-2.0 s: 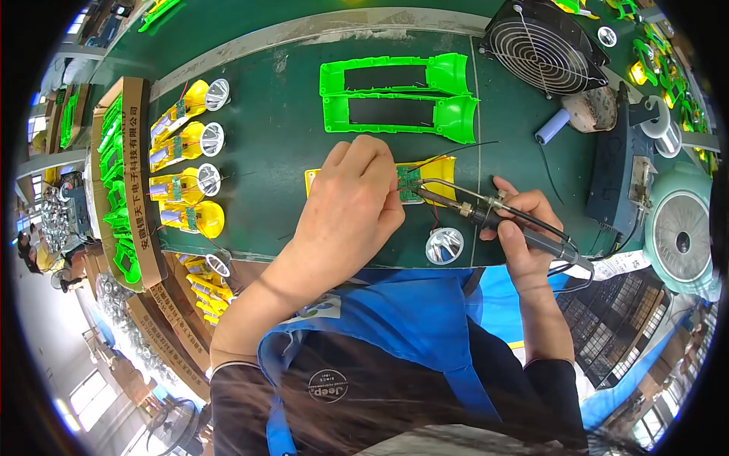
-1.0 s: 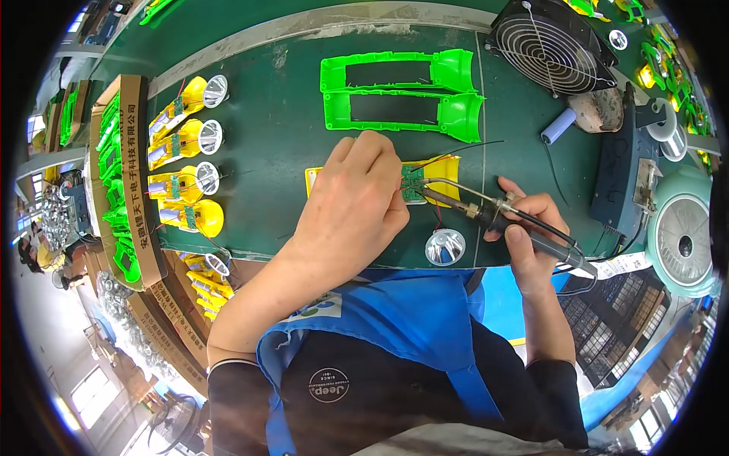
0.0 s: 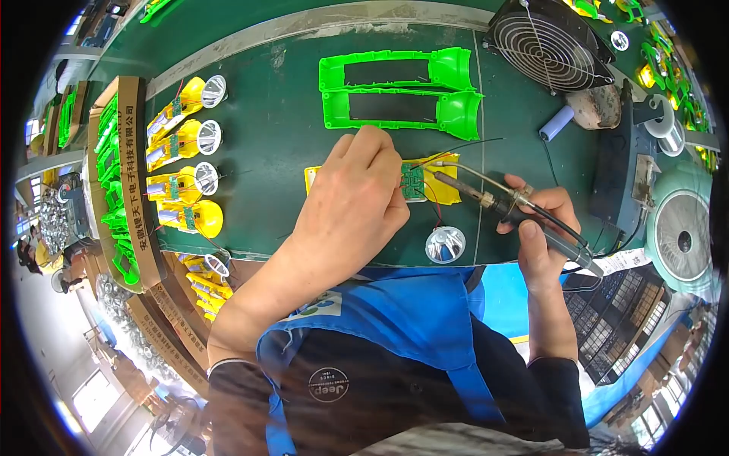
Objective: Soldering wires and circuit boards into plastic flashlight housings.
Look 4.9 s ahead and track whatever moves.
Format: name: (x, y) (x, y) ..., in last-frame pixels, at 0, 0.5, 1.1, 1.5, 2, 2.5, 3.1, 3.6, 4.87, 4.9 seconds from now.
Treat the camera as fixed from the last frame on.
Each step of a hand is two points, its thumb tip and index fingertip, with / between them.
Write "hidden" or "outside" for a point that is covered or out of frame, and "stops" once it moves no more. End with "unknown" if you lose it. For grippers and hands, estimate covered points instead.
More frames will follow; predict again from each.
soldering iron with solder feed tube: (518, 217) (544, 190) (466, 158) (487, 153) (473, 154) (504, 158) (528, 179) (510, 113) (528, 179) (534, 180)
yellow flashlight housing with circuit board: (396, 180) (369, 194) (334, 188) (334, 188) (334, 188) (334, 188) (334, 188) (345, 190) (364, 194) (364, 194)
green flashlight shell with solar panel: (401, 111) (401, 111) (400, 133) (411, 144) (406, 144) (411, 147) (418, 145) (424, 141) (395, 157) (395, 158)
left hand: (386, 186)/(388, 181) (364, 196)/(363, 185) (340, 152)/(338, 153) (363, 135)/(358, 131) (358, 134)/(361, 131) (358, 138)/(360, 134) (355, 137)/(354, 134) (386, 175)/(390, 170) (400, 163)/(403, 163) (399, 163)/(402, 163)
right hand: (525, 219)/(528, 202) (546, 213)/(561, 182) (450, 157)/(457, 132) (491, 147)/(490, 143) (471, 144)/(476, 140) (507, 158)/(507, 145) (539, 179)/(537, 166) (522, 114)/(513, 96) (521, 174)/(521, 164) (528, 176)/(527, 166)

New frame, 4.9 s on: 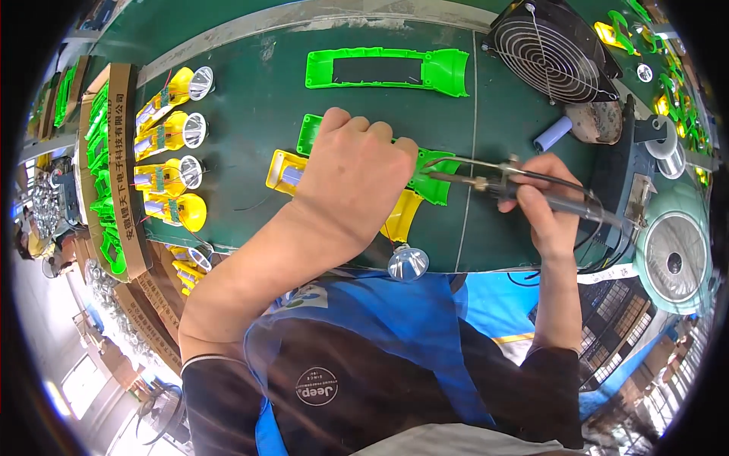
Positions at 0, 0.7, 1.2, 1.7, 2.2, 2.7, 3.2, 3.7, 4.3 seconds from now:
soldering iron with solder feed tube: (524, 193) (479, 197) (502, 197) (519, 175) (517, 202) (491, 210) (475, 211) (477, 219) (517, 198)
yellow flashlight housing with circuit board: (347, 196) (347, 196) (347, 196) (347, 196) (347, 196) (357, 207) (362, 211) stops
left hand: (385, 166)/(388, 166) (387, 164)/(386, 165) (393, 161)/(387, 165) (291, 213)/(260, 182) (280, 211)/(288, 203) (337, 213)/(338, 211) (344, 214)/(342, 214) (343, 212)/(341, 215) (344, 205)/(345, 208)
right hand: (518, 188)/(519, 177) (467, 218)/(486, 180) (498, 215)/(510, 180) (532, 194)/(536, 162) (538, 219)/(528, 190) (500, 203)/(495, 188) (476, 202)/(474, 191) (477, 211)/(477, 198) (535, 206)/(525, 172)

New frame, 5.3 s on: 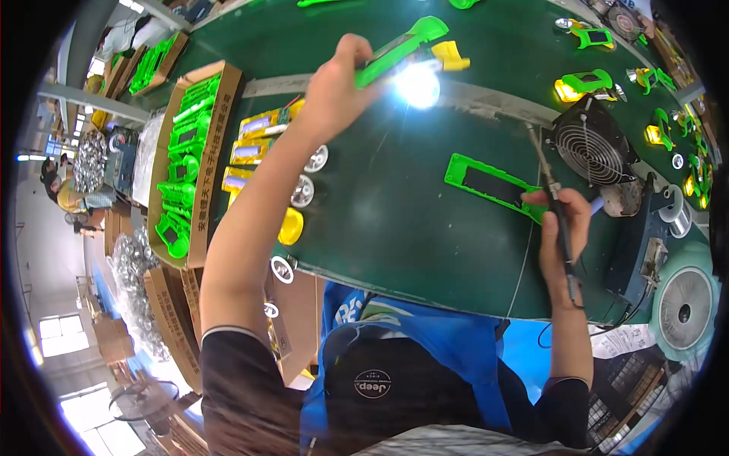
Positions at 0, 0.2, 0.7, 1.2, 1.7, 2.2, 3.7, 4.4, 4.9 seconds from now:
soldering iron with solder feed tube: (555, 205) (538, 206) (537, 201) (617, 261) (555, 271) (542, 272) (536, 271) (562, 238) (534, 197)
yellow flashlight housing with circuit board: (421, 62) (447, 36) (446, 57) stops
green flashlight shell with solar panel: (399, 51) (426, 23) (431, 38) stops
green flashlight shell with solar panel: (496, 187) (496, 187) (496, 187) (496, 187) (496, 187) (496, 187) (496, 187) (496, 187) (494, 172)
yellow flashlight housing with circuit board: (271, 120) (271, 120) (284, 117) (431, 224) (469, 229) (466, 229) (464, 226) (455, 229) (437, 226)
left hand: (383, 86)/(364, 55) (424, 51)/(402, 28) (264, 127)/(270, 105) (395, 224)/(412, 196) (461, 234)/(482, 214) (458, 227)/(460, 218) (455, 229)/(458, 223) (447, 227)/(450, 224) (483, 199)/(482, 197)
right hand: (544, 214)/(559, 191) (519, 214)/(539, 193) (524, 206)/(534, 184) (613, 276)/(623, 260) (567, 272)/(562, 260) (547, 267)/(547, 261) (541, 270)/(544, 262) (564, 246)/(571, 228) (507, 186)/(521, 164)

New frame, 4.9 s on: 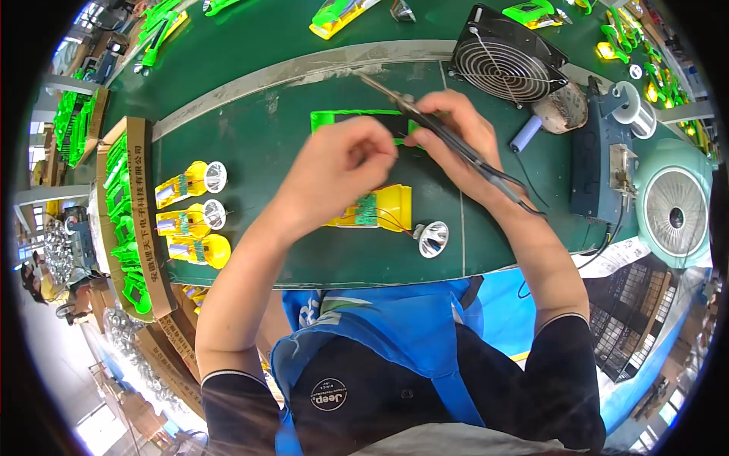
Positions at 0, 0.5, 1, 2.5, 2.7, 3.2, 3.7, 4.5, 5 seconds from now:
soldering iron with solder feed tube: (450, 139) (489, 161) (462, 154) (512, 171) (513, 173) (514, 138) (444, 151) (491, 176) (506, 187)
green flashlight shell with solar panel: (376, 129) (404, 156) (393, 156) (409, 151) (406, 153) (407, 151) (388, 176) (379, 179) (380, 178)
left hand: (387, 161)/(386, 159) (349, 155)/(350, 148) (356, 156)/(357, 151) (356, 154)/(355, 150) (356, 152)/(355, 149) (347, 179)/(346, 170) (395, 193)/(398, 187) (380, 185)/(383, 182) (382, 179)/(382, 184)
right hand: (415, 137)/(421, 108) (479, 160)/(482, 148) (453, 143)/(456, 143) (522, 169)/(517, 160) (519, 171)/(516, 160) (525, 142)/(514, 122) (449, 149)/(442, 134) (483, 171)/(482, 165) (506, 173)/(502, 174)

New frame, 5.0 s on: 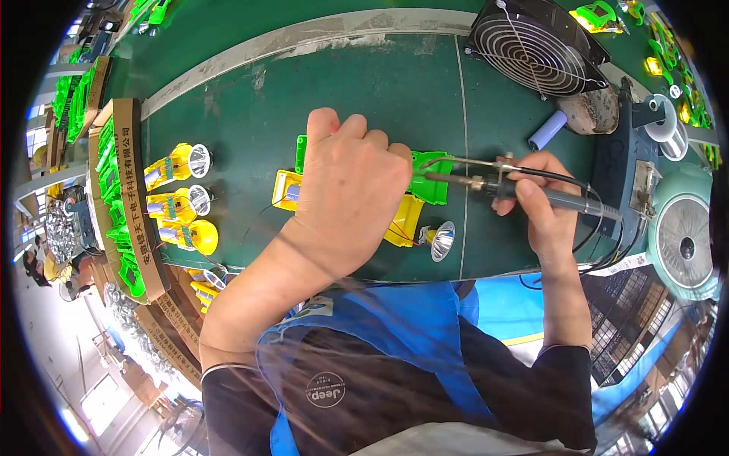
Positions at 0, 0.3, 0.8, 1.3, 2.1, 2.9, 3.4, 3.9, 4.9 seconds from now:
soldering iron with solder feed tube: (518, 192) (506, 177) (500, 173) (521, 163) (474, 202) (496, 206) (539, 196) (544, 181) (551, 143)
green flashlight shell with solar panel: (376, 168) (378, 166) (378, 166) (376, 161) (376, 161) (376, 161) (376, 161) (347, 168) outside
yellow flashlight housing with circuit board: (347, 205) (347, 205) (347, 205) (347, 205) (367, 213) (366, 214) (359, 212) (356, 200) outside
left hand: (378, 170)/(377, 174) (380, 170)/(379, 172) (379, 167)/(374, 166) (271, 234)/(267, 230) (348, 217)/(349, 218) (351, 214)/(348, 218) (346, 165)/(356, 146) (290, 198)/(300, 172) (125, 283)/(108, 253)
right hand: (521, 177)/(516, 174) (510, 194)/(510, 165) (514, 185)/(506, 158) (546, 174)/(525, 146) (472, 193)/(471, 186) (506, 195)/(497, 187) (562, 198)/(541, 180) (573, 188)/(549, 168) (573, 156)/(559, 141)

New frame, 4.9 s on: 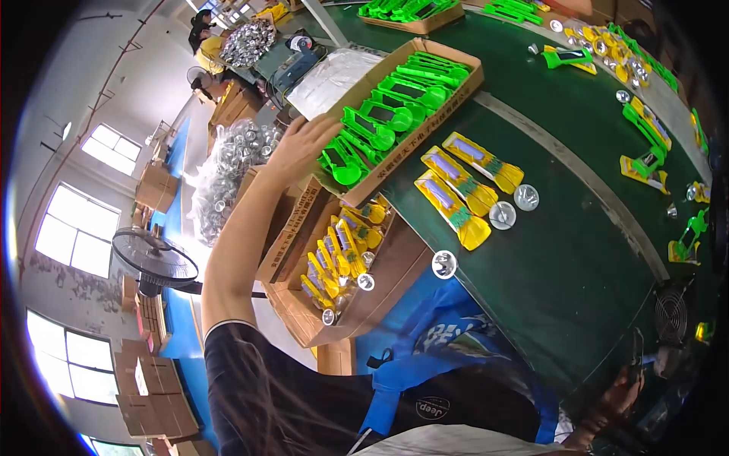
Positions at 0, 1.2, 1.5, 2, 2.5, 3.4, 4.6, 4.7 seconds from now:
soldering iron with solder feed tube: (633, 367) (625, 359) (624, 387) (628, 387) (638, 385) (627, 308) (590, 388) (592, 389)
yellow flashlight housing with circuit board: (483, 161) (483, 161) (483, 161) (483, 161) (483, 161) (533, 309) (570, 327) (571, 326)
bunch of green flashlight shells: (362, 137) (498, 201) (600, 249) (600, 252) (593, 267) (596, 256) stops
left hand: (315, 154)/(341, 123) (474, 191)/(496, 171) (599, 268)/(639, 237) (622, 245)/(630, 238) (576, 320)/(592, 316) (509, 293)/(545, 282) (562, 330)/(573, 329) (561, 329)/(573, 326)
right hand: (637, 382)/(637, 369) (630, 364)/(631, 355) (628, 393)/(629, 382) (633, 395)/(634, 384) (637, 401)/(643, 380) (632, 320)/(633, 303) (598, 389)/(597, 385) (599, 389)/(597, 386)

